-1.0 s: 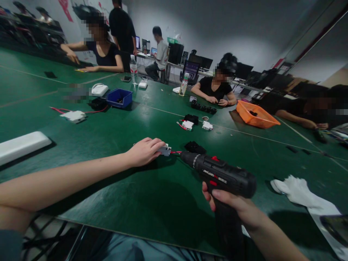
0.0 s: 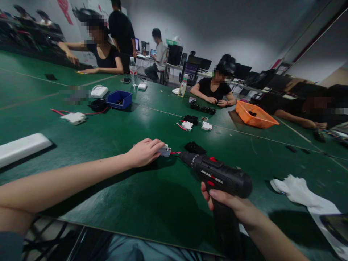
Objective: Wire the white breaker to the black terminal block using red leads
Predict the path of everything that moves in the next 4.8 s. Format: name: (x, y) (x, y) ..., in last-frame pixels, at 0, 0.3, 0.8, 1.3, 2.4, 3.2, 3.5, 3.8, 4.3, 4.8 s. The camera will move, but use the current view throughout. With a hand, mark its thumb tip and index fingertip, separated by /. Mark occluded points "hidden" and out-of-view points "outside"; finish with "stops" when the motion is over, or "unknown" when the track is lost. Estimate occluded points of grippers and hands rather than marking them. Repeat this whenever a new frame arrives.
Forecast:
black cordless drill: (220, 181) (220, 181) (221, 181) (240, 175) (238, 164) (265, 181) stops
black terminal block: (195, 148) (195, 148) (195, 148) (195, 148) (195, 148) (204, 151) stops
left hand: (161, 153)/(165, 146) (161, 153)/(165, 146) (160, 153)/(165, 146) (160, 152)/(164, 146) (166, 157)/(168, 154) stops
right hand: (208, 190)/(201, 189) (208, 190)/(201, 188) (208, 190)/(201, 189) (218, 179)/(209, 174) (231, 167)/(233, 159) (193, 163)/(191, 160) (204, 166)/(201, 163) (210, 157)/(208, 150) (197, 166)/(193, 160) (201, 165)/(203, 167)

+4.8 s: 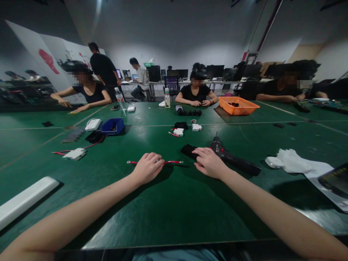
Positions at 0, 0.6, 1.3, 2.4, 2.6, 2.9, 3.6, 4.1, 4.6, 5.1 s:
black terminal block: (189, 152) (191, 153) (189, 157) (189, 164) (189, 164) (189, 164) (184, 164) stops
right hand: (196, 163)/(199, 165) (196, 159)/(197, 149) (198, 153)/(198, 154) (200, 159)/(202, 167) (200, 159)/(202, 167) (200, 159)/(201, 167) (194, 159)/(199, 169) (201, 160)/(201, 158) (201, 162)/(199, 162) (200, 159)/(199, 157)

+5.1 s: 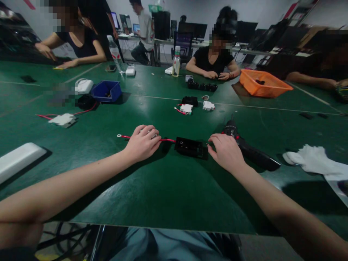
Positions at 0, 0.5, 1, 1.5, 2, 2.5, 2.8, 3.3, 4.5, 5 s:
black cordless drill: (243, 146) (243, 146) (243, 146) (243, 146) (243, 146) (243, 146) (243, 146) (243, 146) hidden (230, 129)
black terminal block: (191, 148) (191, 148) (191, 148) (191, 148) (183, 145) (183, 143) (187, 145) (185, 141) stops
small metal screw: (207, 143) (207, 140) (206, 141) (186, 136) hidden hidden hidden hidden hidden hidden
right hand: (210, 145)/(208, 142) (209, 141)/(209, 141) (210, 143)/(209, 143) (190, 136)/(190, 138) (180, 136)/(181, 137) (180, 134)/(183, 136) (196, 153)/(198, 137) (206, 151)/(204, 134) unknown

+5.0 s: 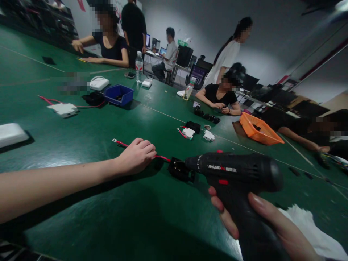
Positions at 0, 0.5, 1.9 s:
black cordless drill: (235, 180) hidden (224, 171)

